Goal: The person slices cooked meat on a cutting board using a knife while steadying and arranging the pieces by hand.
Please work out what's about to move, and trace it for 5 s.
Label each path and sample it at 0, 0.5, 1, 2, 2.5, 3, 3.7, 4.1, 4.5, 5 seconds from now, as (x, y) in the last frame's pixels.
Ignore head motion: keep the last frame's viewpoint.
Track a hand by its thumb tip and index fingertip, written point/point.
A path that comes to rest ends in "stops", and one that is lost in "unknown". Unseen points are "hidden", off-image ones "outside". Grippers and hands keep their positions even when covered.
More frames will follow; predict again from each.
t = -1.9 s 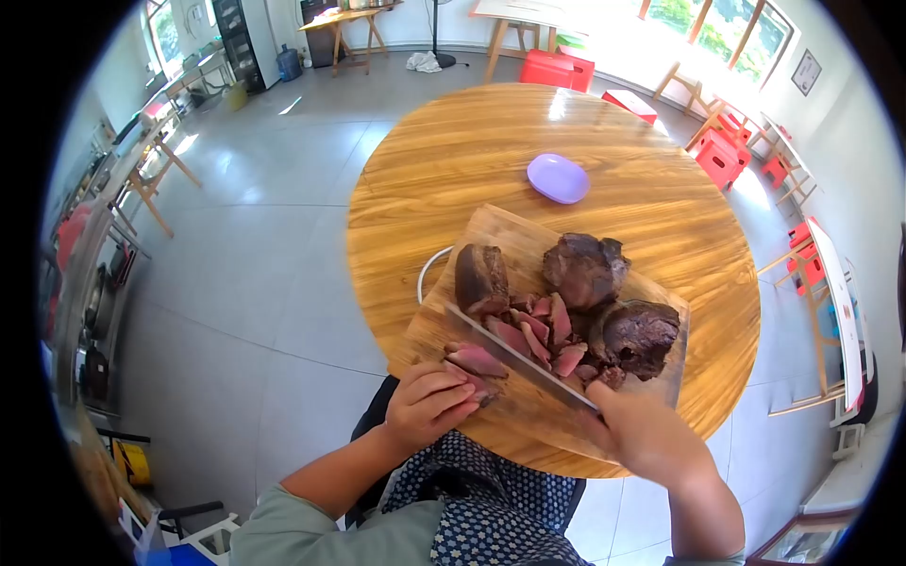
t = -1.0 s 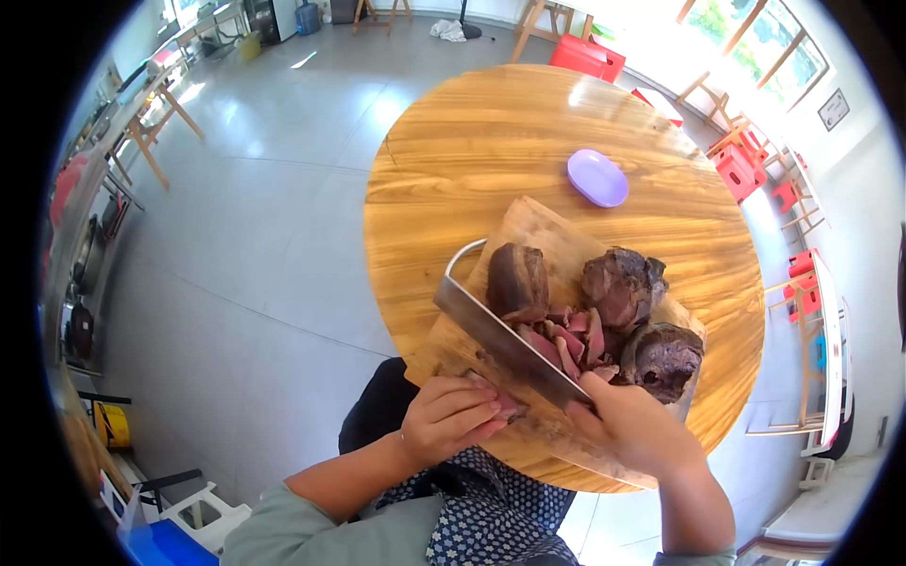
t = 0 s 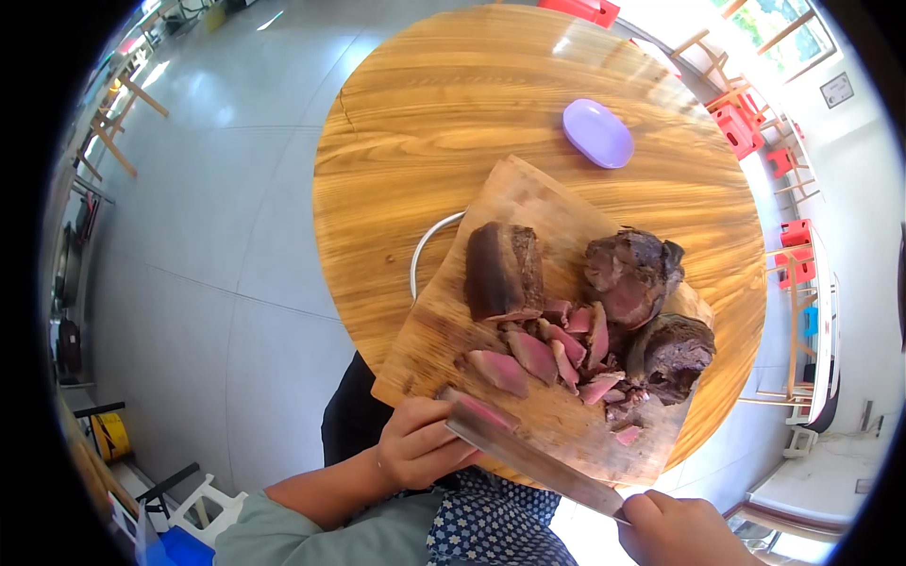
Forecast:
steel cleaver with wooden handle: (535, 463) (450, 410) (496, 423) (534, 378) (494, 442) (527, 460) (506, 444) (469, 421) (442, 403) (437, 378)
right hand: (636, 527)/(631, 496) (562, 468)/(561, 448) (577, 474)/(597, 464) (595, 455)/(607, 435) (581, 506)/(600, 499) (626, 524)/(628, 500) (601, 499)/(604, 487) (573, 483)/(584, 471) (539, 462)/(552, 450) (515, 432)/(530, 411)

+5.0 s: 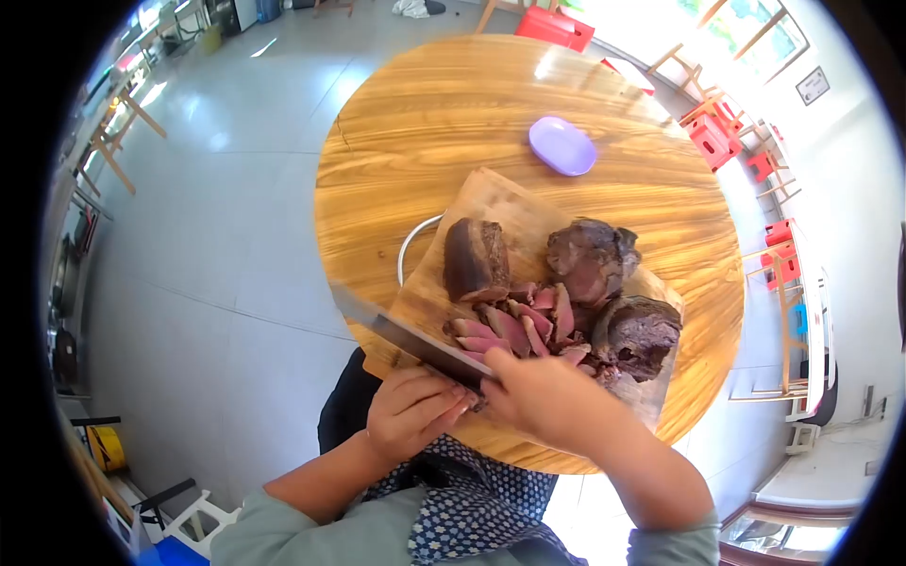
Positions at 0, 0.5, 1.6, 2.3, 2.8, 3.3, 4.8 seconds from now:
steel cleaver with wooden handle: (418, 344) (711, 350) (715, 399) (602, 461) (575, 416) (660, 421) (696, 382)
hand-sized piece of cooked meat: (456, 392) (457, 372) (458, 365) (458, 365) (458, 365) (458, 365) (462, 401)
small pink meat scrap: (603, 411) (603, 411) (580, 434) (568, 437) (569, 431) (571, 429) (573, 423)
left hand: (461, 403)/(458, 392) (479, 398)/(464, 373) (581, 452)/(576, 433) (555, 457)/(576, 444) (561, 451)/(579, 443) (567, 442)/(573, 434) (465, 416)/(465, 396)
right hand: (487, 391)/(500, 373) (682, 415)/(678, 407) (695, 449)/(691, 438) (621, 521)/(632, 521) (607, 473)/(618, 469) (640, 476)/(636, 470) (681, 423)/(670, 427)

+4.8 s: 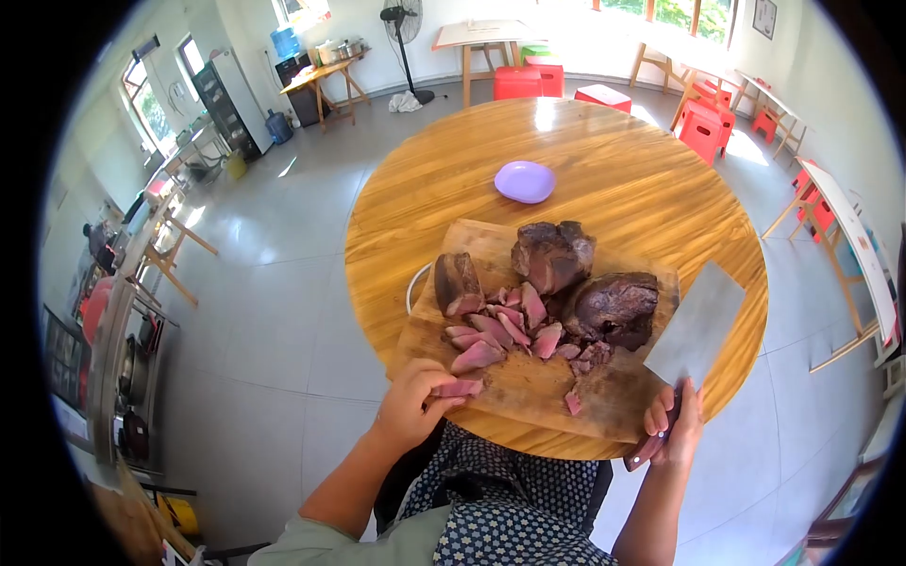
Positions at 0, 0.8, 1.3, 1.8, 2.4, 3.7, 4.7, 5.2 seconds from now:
steel cleaver with wooden handle: (694, 333) (692, 334) (690, 331) (602, 326) (487, 388) (493, 389) (455, 373) (481, 383)
hand-sized piece of cooked meat: (456, 388) (474, 358) (485, 389) (482, 383) (483, 381) (482, 387) stops
left hand: (457, 398)/(450, 377) (472, 371)/(467, 349) (476, 398)/(478, 378) (491, 398)/(483, 382) (484, 400)/(483, 387) (475, 410)/(478, 399) (480, 409)/(479, 399) (482, 405)/(480, 396)
right hand: (693, 380)/(682, 388) (692, 379)/(680, 387) (691, 381)/(679, 386) (626, 415)/(637, 409) (568, 436)/(572, 425) (568, 395)/(568, 389) (532, 397)/(536, 385) (553, 402)/(562, 389)

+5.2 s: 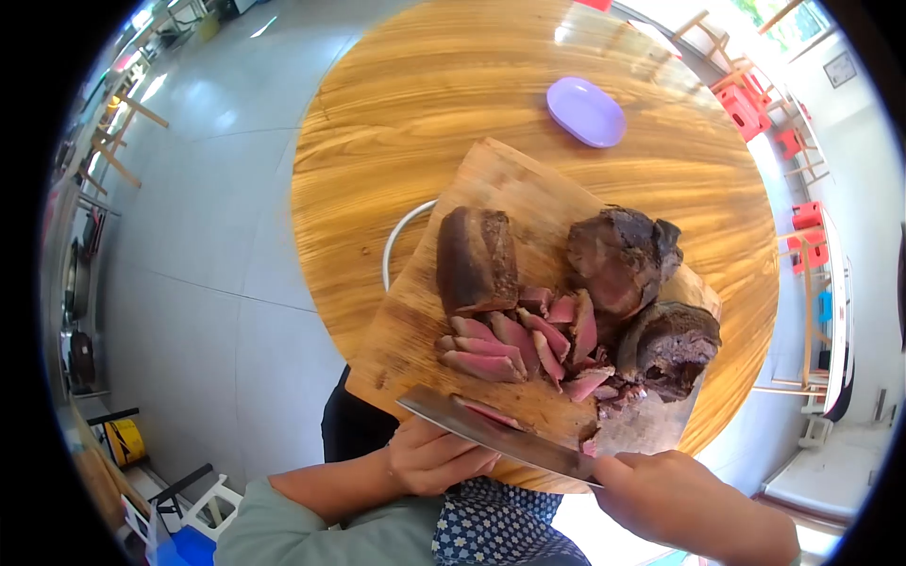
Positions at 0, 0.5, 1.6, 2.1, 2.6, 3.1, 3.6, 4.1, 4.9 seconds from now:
steel cleaver with wooden handle: (498, 439) (533, 455) (505, 487) (500, 478) (532, 472) (447, 434) (470, 440) (486, 440) (457, 435)
right hand: (598, 497)/(611, 483) (611, 495)/(618, 481) (594, 532)/(612, 524) (594, 531)/(608, 522) (648, 531)/(649, 513) (575, 495)/(579, 482) (581, 499)/(578, 472) (592, 497)/(606, 480) (562, 482)/(560, 465)

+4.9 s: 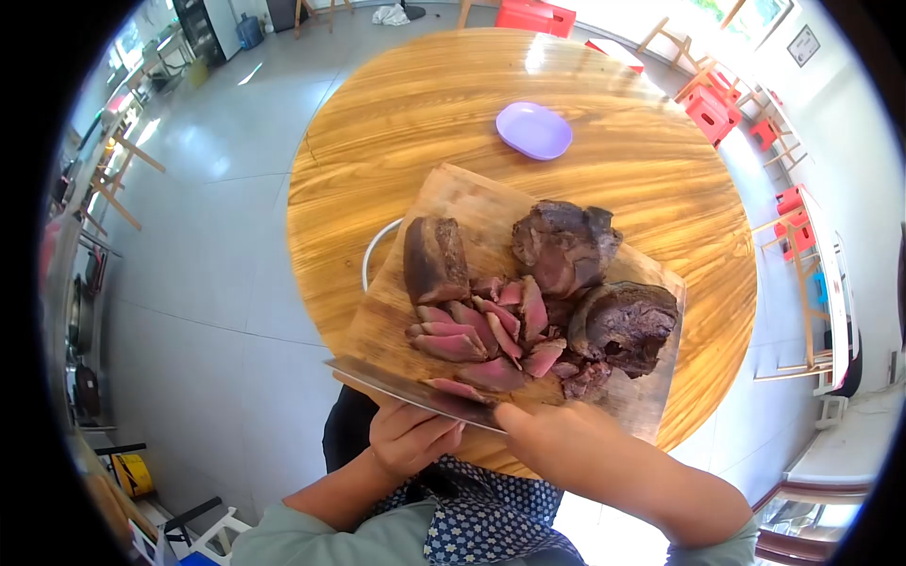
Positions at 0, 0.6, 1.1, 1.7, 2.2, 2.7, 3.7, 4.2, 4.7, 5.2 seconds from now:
steel cleaver with wooden handle: (418, 395) (452, 348) (641, 473) (651, 436) (651, 436) (651, 436) (651, 436) (644, 429) (659, 435) (719, 428)
hand-sized piece of cooked meat: (447, 406) (444, 409) (457, 417) (464, 424) (464, 422) (466, 424) (469, 421) (464, 417) stops
right hand: (524, 447)/(521, 431) (520, 409)/(537, 394) (644, 536)/(662, 514) (782, 510)/(766, 488) unknown

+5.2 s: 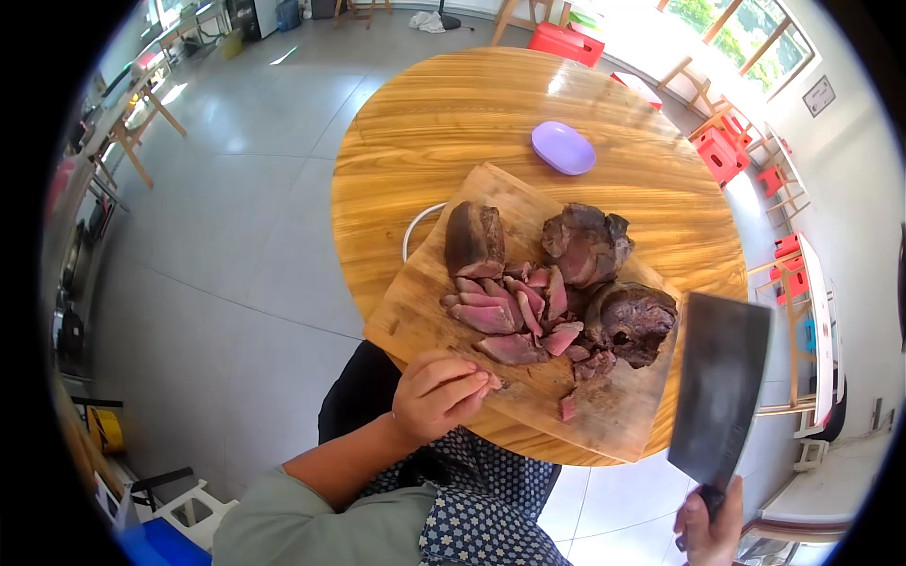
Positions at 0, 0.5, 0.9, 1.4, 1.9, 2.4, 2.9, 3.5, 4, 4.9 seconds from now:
steel cleaver with wooden handle: (719, 396) (493, 377) (485, 373) (507, 376) (490, 355) (487, 354) (455, 346) (426, 339) (484, 312) (488, 376)
hand-sized piece of cooked meat: (484, 379) (471, 370) (476, 373) (473, 372) (475, 376) (471, 374) (468, 371) (459, 380) (477, 371) (468, 372)
left hand: (480, 387)/(485, 378) (474, 388)/(478, 382) (473, 397)/(477, 386) (474, 396)/(476, 384) (468, 397)/(469, 390) (473, 396)/(472, 389) (475, 396)/(476, 385) stops
right hand: (692, 498)/(692, 496) (581, 462)/(597, 446) (581, 459)/(595, 449) (599, 463)/(616, 453) (600, 444)/(616, 432) (584, 432)/(595, 419) (553, 418)/(565, 406) (521, 399)/(530, 385) (549, 387)/(561, 377) (575, 442)/(596, 436)

